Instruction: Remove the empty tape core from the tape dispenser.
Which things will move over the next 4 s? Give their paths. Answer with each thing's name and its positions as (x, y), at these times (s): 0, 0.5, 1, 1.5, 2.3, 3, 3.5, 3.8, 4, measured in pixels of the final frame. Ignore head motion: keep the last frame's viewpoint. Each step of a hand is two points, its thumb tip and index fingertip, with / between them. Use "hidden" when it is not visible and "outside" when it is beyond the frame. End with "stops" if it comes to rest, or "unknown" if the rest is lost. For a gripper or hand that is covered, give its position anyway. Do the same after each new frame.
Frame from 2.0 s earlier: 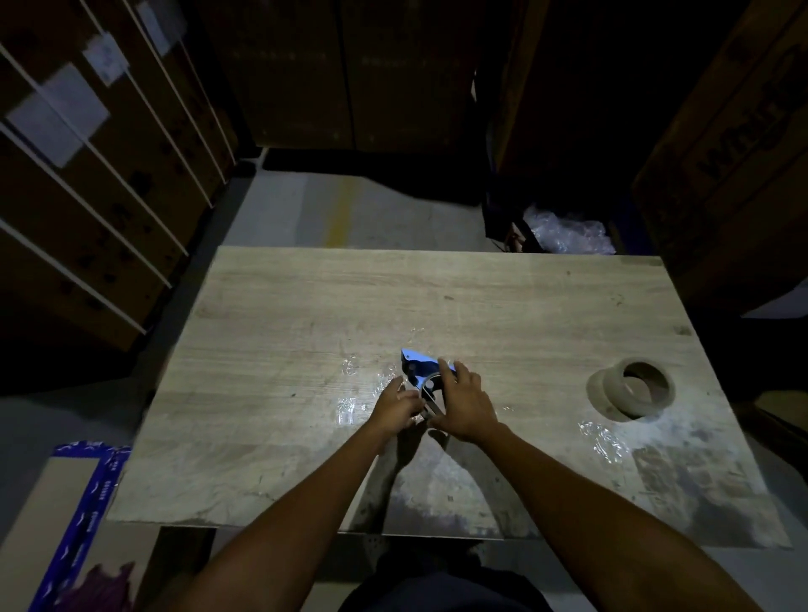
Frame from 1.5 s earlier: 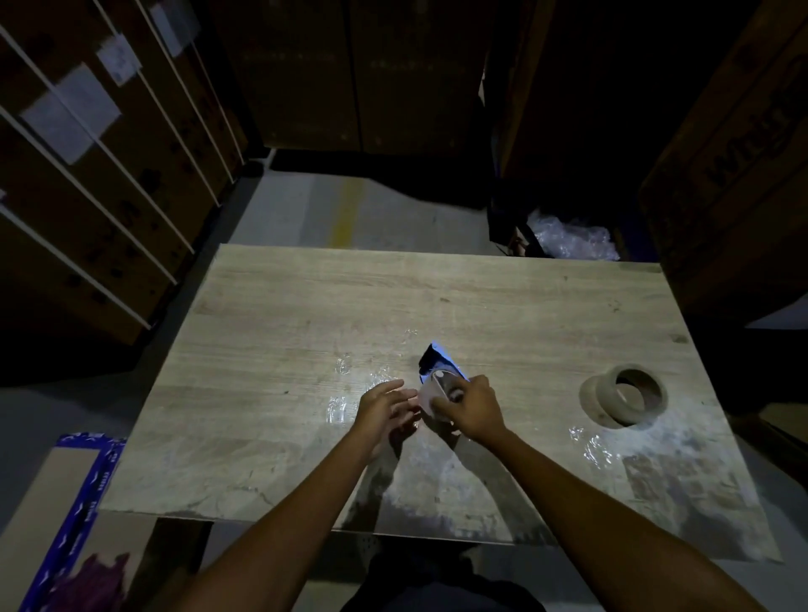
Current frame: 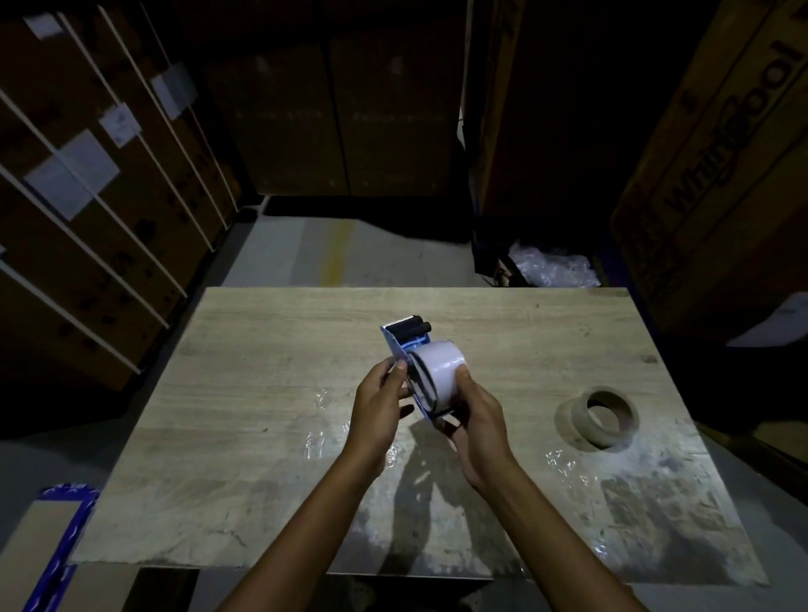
blue tape dispenser: (412, 358) (429, 357) (429, 359) (421, 345) (400, 341) (373, 336) (351, 344) (366, 377) (371, 406)
empty cardboard tape core: (437, 375) (433, 386) (432, 402) (426, 383) (386, 378) (364, 368) (397, 367) (411, 384) (403, 405)
left hand: (401, 360)/(410, 353) (429, 379)/(435, 365) (424, 395)/(440, 381) (418, 376)/(422, 363) (369, 353)/(393, 340) (359, 367)/(354, 329) (327, 369)/(331, 332) (330, 399)/(345, 374) (340, 402)/(356, 400)
right hand: (458, 368)/(434, 384) (423, 402)/(437, 382) (481, 332)/(454, 347) (489, 322)/(487, 312) (368, 403)/(395, 347) (354, 363)/(376, 339) (403, 347)/(403, 346) (412, 362)/(414, 364) (402, 382)/(405, 385)

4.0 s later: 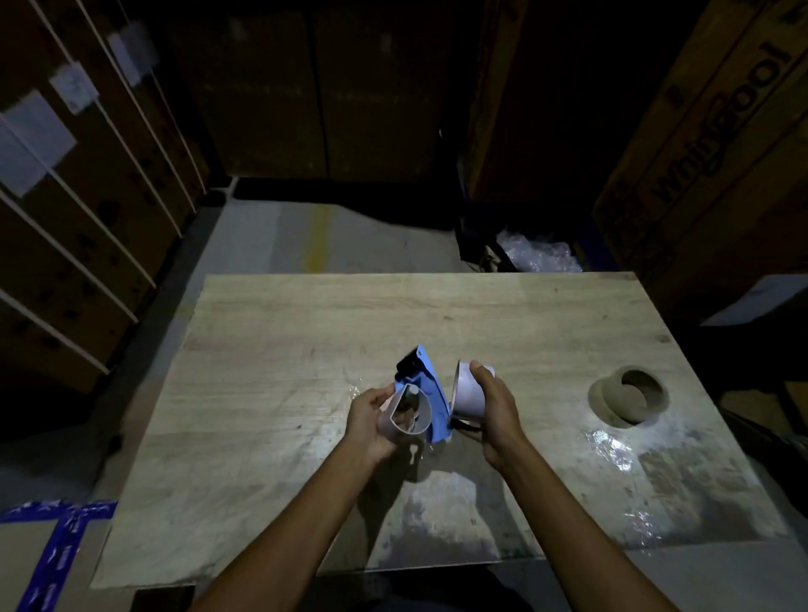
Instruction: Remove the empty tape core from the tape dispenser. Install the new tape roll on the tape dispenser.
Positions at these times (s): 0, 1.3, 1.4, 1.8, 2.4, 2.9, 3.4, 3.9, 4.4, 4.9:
empty cardboard tape core: (471, 392) (445, 402) (454, 396) (526, 375) (587, 358) (578, 349) stops
roll of clear tape: (635, 394) (635, 394) (635, 394) (635, 394) (635, 394) (635, 394) (635, 394) (631, 390) (617, 390) (557, 375)
left hand: (393, 393)/(408, 390) (405, 393)/(411, 394) (418, 383)/(424, 382) (493, 371)/(503, 374) (564, 349)/(571, 344) (569, 357)/(564, 340) (561, 366)/(563, 352) (566, 383)/(572, 378) (570, 381)/(578, 375) (532, 373)/(537, 363)
right hand: (469, 369)/(467, 372) (429, 398)/(450, 381) (436, 395)/(461, 372) (508, 378)/(554, 354) (572, 362)/(615, 337) (572, 363)/(608, 335) (621, 384)/(661, 351) (617, 398)/(657, 365) (603, 393)/(641, 363) (562, 382)/(583, 348)

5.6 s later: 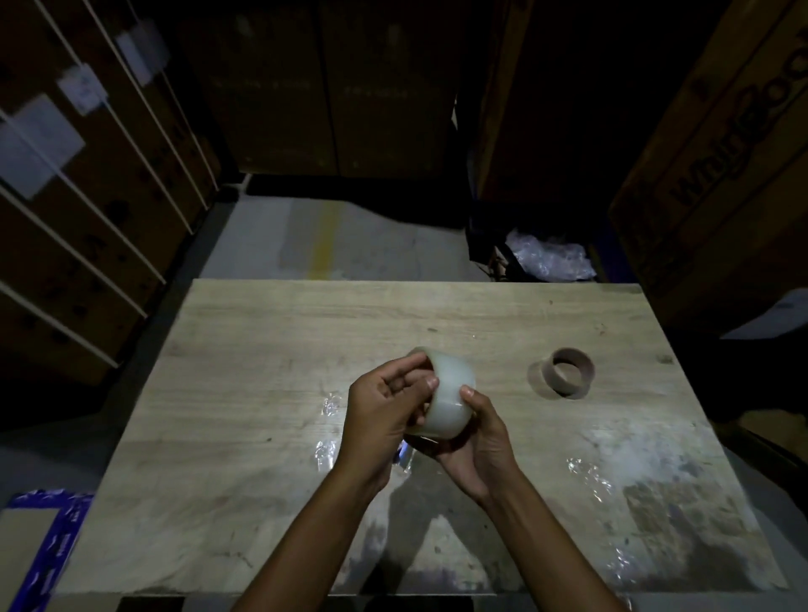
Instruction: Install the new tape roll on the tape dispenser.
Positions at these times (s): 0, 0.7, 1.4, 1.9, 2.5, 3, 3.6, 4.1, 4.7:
blue tape dispenser: (404, 452) (404, 452) (404, 452) (404, 452) (397, 409) (416, 412) (429, 378) (436, 377) (425, 367)
roll of clear tape: (441, 394) (416, 373) (417, 383) (437, 414) (424, 415) (449, 404) (496, 379) (514, 357) (510, 348)
left hand: (431, 383)/(429, 357) (389, 361)/(401, 354) (370, 357)/(396, 366) (357, 404)/(365, 408) (377, 434)/(390, 424) (409, 413)/(404, 409) (423, 390)/(410, 384) (450, 415)/(425, 358) (444, 397)/(403, 349)
right hand: (453, 395)/(419, 382) (384, 393)/(439, 334) (381, 402)/(447, 351) (437, 402)/(430, 410) (430, 403)/(415, 413) (452, 389)/(448, 393) (505, 376)/(486, 369) (542, 347)/(500, 346) (524, 343)/(507, 336)

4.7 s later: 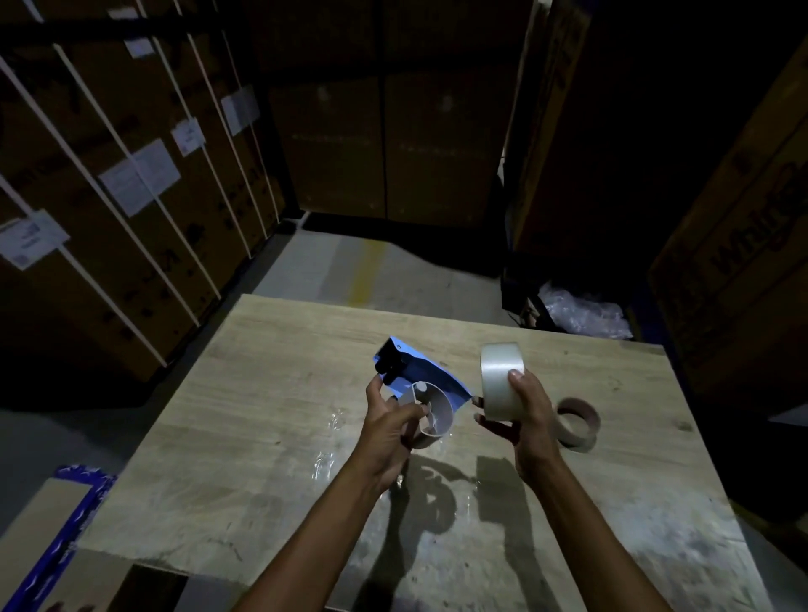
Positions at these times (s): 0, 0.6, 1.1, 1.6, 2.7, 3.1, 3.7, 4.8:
blue tape dispenser: (418, 387) (444, 366) (449, 366) (463, 355) (420, 347) (400, 350) (368, 389) (360, 438)
roll of clear tape: (501, 381) (476, 410) (482, 408) (472, 404) (431, 400) (418, 406) (389, 442) (378, 488)
left hand: (430, 416)/(402, 369) (458, 406)/(417, 345) (440, 405)/(430, 350) (447, 390)/(438, 341) (428, 396)/(430, 349) (416, 397)/(415, 351) (382, 426)/(387, 390) (390, 451)/(376, 445)
right hand: (507, 374)/(499, 370) (480, 418)/(488, 380) (468, 412)/(481, 375) (458, 399)/(475, 367) (425, 403)/(445, 361) (420, 381)/(423, 366) (394, 411)/(392, 409) (391, 442)/(393, 446)

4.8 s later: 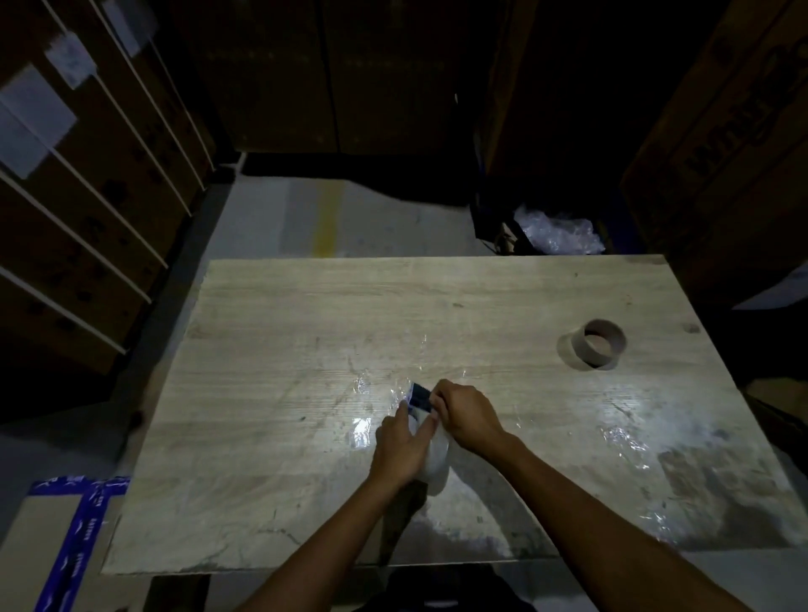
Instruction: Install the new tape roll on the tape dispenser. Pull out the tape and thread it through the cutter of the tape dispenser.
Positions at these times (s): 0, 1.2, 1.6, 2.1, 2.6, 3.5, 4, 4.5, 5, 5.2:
blue tape dispenser: (420, 404) (392, 392) (410, 396) (415, 394) (416, 391) (432, 356) (463, 319) (501, 292) (531, 369) (527, 374)
roll of clear tape: (432, 445) (388, 435) (411, 436) (412, 434) (416, 430) (428, 409) (457, 374) (492, 352) (526, 431) (524, 438)
left hand: (442, 408)/(414, 402) (379, 417)/(373, 388) (418, 416)/(408, 402) (423, 394)/(407, 386) (419, 396)/(415, 396) (453, 373)/(435, 355) (485, 339)/(463, 308) (510, 303)/(517, 289) (548, 382)/(539, 364) (543, 387)/(539, 370)
right hand: (435, 397)/(436, 400) (406, 386)/(407, 377) (423, 373)/(423, 372) (425, 365)/(422, 373) (425, 373)/(425, 373) (451, 335)/(440, 332) (475, 275)/(470, 273) (506, 232)/(505, 248) (522, 294)/(519, 324) (521, 324)/(522, 354)

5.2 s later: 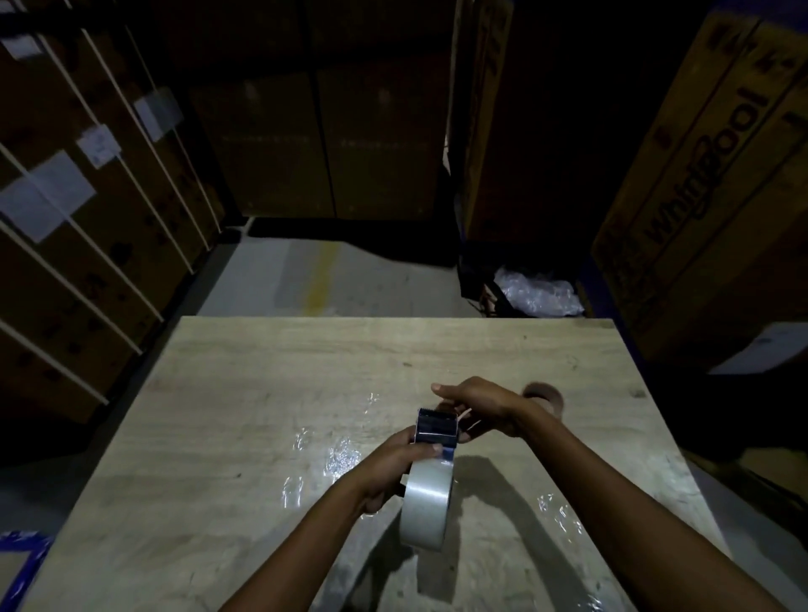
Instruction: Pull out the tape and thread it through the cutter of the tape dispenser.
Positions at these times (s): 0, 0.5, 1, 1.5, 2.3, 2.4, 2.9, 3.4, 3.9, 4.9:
blue tape dispenser: (436, 437) (440, 432) (441, 420) (435, 405) (428, 399) (428, 399) (407, 379) (418, 375) (434, 387) (414, 443)
roll of clear tape: (427, 502) (432, 497) (433, 481) (429, 468) (424, 455) (426, 455) (414, 432) (438, 426) (467, 420) (442, 467)
left hand: (446, 450)/(451, 432) (451, 447)/(451, 428) (461, 438)/(453, 408) (454, 422)/(444, 388) (434, 410)/(417, 378) (435, 409)/(414, 365) (417, 382)/(403, 355) (392, 347)/(407, 355) (411, 359)/(403, 367) (392, 431)/(385, 433)
right hand: (432, 387)/(440, 416) (442, 393)/(443, 402) (439, 371)/(445, 381) (434, 350)/(437, 359) (416, 375)/(407, 376) (409, 373)/(400, 385) (422, 387)/(391, 406) (439, 380)/(406, 396) (460, 370)/(445, 383) (416, 428)/(423, 428)

